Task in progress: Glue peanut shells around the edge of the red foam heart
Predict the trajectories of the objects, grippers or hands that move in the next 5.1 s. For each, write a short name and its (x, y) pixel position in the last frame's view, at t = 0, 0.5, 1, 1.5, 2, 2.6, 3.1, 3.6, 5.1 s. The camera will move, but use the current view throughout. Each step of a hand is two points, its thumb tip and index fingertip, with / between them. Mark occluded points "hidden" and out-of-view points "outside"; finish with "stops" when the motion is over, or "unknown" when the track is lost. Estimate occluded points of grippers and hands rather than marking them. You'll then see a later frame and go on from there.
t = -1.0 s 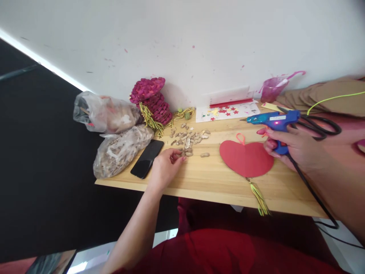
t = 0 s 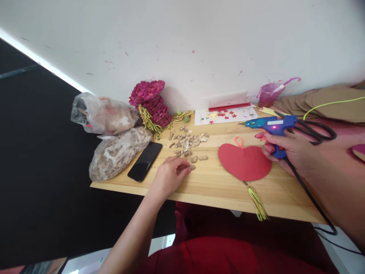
blue hot glue gun: (275, 126) (276, 125) (276, 125) (274, 125) (274, 125) (274, 126) (270, 128) (265, 131) (267, 131)
red foam heart with tassel: (245, 162) (245, 162) (245, 162) (245, 162) (245, 162) (245, 162) (243, 161) (246, 173) (247, 175)
left hand: (187, 167)/(188, 165) (182, 161)/(186, 161) (183, 164)/(188, 167) (179, 163)/(182, 172) (185, 162)/(184, 170) (190, 168)/(191, 164) (190, 169)/(192, 163) (190, 169)/(192, 165) (186, 154)/(185, 151)
right hand: (260, 134)/(264, 134) (261, 134)/(260, 135) (261, 133)/(258, 134) (261, 132)/(259, 134) (260, 133)/(259, 135) (258, 135)/(256, 136) (256, 138)/(254, 143) (254, 141)/(253, 148) (255, 139)/(252, 141)

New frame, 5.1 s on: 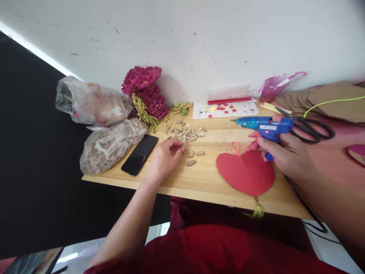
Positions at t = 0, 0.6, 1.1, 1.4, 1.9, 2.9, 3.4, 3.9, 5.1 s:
blue hot glue gun: (269, 128) (268, 129) (267, 129) (267, 129) (278, 124) outside hidden hidden outside
black-handled scissors: (305, 127) (305, 127) (305, 127) (305, 127) (305, 127) (305, 127) (305, 127) hidden (245, 111)
peanut shell piece: (184, 145) (183, 150) (187, 152) (187, 153) (183, 151) (189, 156) (190, 155) (189, 155) (224, 123)
left hand: (184, 149)/(183, 146) (183, 150)/(185, 145) (189, 154)/(190, 148) (188, 154)/(189, 150) (186, 152)/(184, 150) (187, 156)/(187, 151) (189, 158)/(189, 152) (187, 155)/(190, 152) (228, 126)/(224, 122)
right hand: (256, 136)/(252, 138) (255, 137)/(252, 139) (254, 136)/(253, 140) (254, 136)/(254, 141) (261, 131)/(258, 136) outside (345, 147)/(336, 141) unknown

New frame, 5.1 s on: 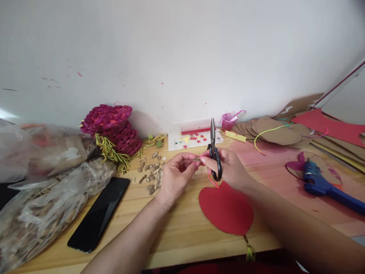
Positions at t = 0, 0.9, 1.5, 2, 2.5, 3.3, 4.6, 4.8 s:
black-handled scissors: (214, 150) (212, 161) (209, 164) (209, 164) (209, 165) stops
peanut shell piece: (198, 159) (191, 152) (187, 150) stops
left hand: (203, 164)/(198, 158) (191, 155)/(186, 153) (186, 153)/(182, 151) (188, 153)/(184, 152) (189, 154)/(185, 152) (187, 153)/(183, 152) stops
right hand: (199, 159)/(202, 159) (200, 170)/(212, 170) (201, 174)/(216, 171) (200, 174)/(216, 172) (200, 174)/(216, 172) (200, 175)/(215, 174) (199, 174)/(215, 177) (198, 174)/(215, 177)

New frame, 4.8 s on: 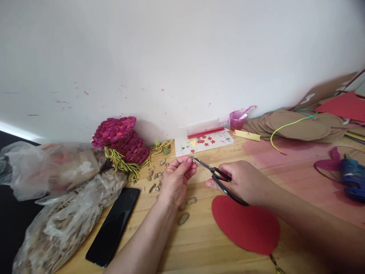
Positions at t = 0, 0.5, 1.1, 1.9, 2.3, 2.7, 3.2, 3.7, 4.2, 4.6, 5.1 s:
black-handled scissors: (217, 174) (217, 171) (217, 171) (221, 163) (222, 162) (221, 165) (225, 158) (225, 157) (225, 157) (224, 158) (221, 162)
peanut shell piece: (192, 158) (192, 158) (195, 161) (198, 162) (198, 162) (201, 167) (210, 169) (208, 169) (212, 173) (212, 173) (207, 168)
left hand: (193, 159)/(190, 159) (192, 158)/(189, 159) (198, 163)/(194, 163) (197, 163)/(194, 162) (198, 164)/(193, 158) (201, 165)/(197, 163) (209, 171)/(207, 171) (206, 165)/(210, 172) (212, 172)/(211, 175) (211, 173)/(208, 172) (207, 169)/(204, 167)
right hand: (208, 182)/(228, 185) (209, 180)/(225, 181) (210, 179)/(227, 178) (213, 169)/(230, 173) (214, 167)/(233, 169) (209, 173)/(220, 173) (214, 173)/(216, 170) (214, 168)/(219, 173) (213, 170)/(219, 176) (213, 170)/(219, 176) (209, 175)/(218, 178)

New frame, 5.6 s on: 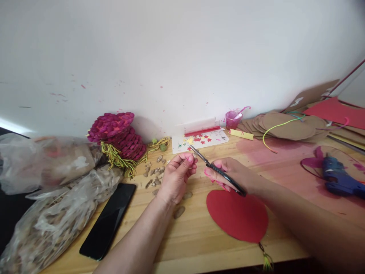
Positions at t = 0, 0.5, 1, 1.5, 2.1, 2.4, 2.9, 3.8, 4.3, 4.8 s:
black-handled scissors: (214, 167) (213, 168) (213, 168) (214, 168) (223, 152) (248, 147) (257, 150) (254, 150) stops
peanut shell piece: (194, 157) (193, 155) (194, 156) (194, 155) (199, 160) (206, 176) (200, 176) (200, 177) (200, 177) (197, 174)
left hand: (195, 157)/(193, 158) (193, 156)/(191, 156) (194, 157)/(193, 157) (194, 157)/(192, 157) (200, 162)/(200, 157) (204, 178)/(209, 177) (198, 173)/(202, 173) (198, 174)/(201, 177) (194, 174)/(197, 177) (193, 173)/(194, 176)
right hand: (202, 173)/(217, 180) (201, 174)/(220, 181) (201, 176)/(221, 181) (201, 175)/(223, 183) (218, 157)/(232, 161) (247, 149)/(255, 154) (258, 153)/(266, 157) (255, 152)/(263, 152) (255, 151)/(263, 150) (256, 150)/(264, 148)

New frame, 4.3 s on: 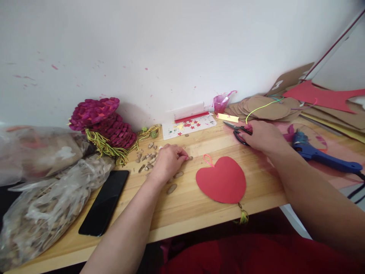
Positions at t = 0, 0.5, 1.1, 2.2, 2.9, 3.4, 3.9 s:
blue hot glue gun: (306, 148) (306, 148) (306, 148) (304, 150) outside (304, 158) (273, 155)
red foam heart with tassel: (222, 180) (222, 180) (222, 180) (222, 180) (222, 180) (220, 183) (214, 177)
left hand: (185, 157)/(187, 159) (184, 155)/(185, 158) (186, 152)/(187, 153) (187, 147)/(185, 154) (190, 150)/(189, 155) (213, 194)/(214, 174) (202, 189)/(209, 165)
right hand: (239, 132)/(246, 131) (240, 131)/(247, 129) (239, 133)/(243, 127) (316, 154)/(306, 139) (364, 147)/(363, 149) (280, 166)/(274, 166) (254, 164)/(250, 167)

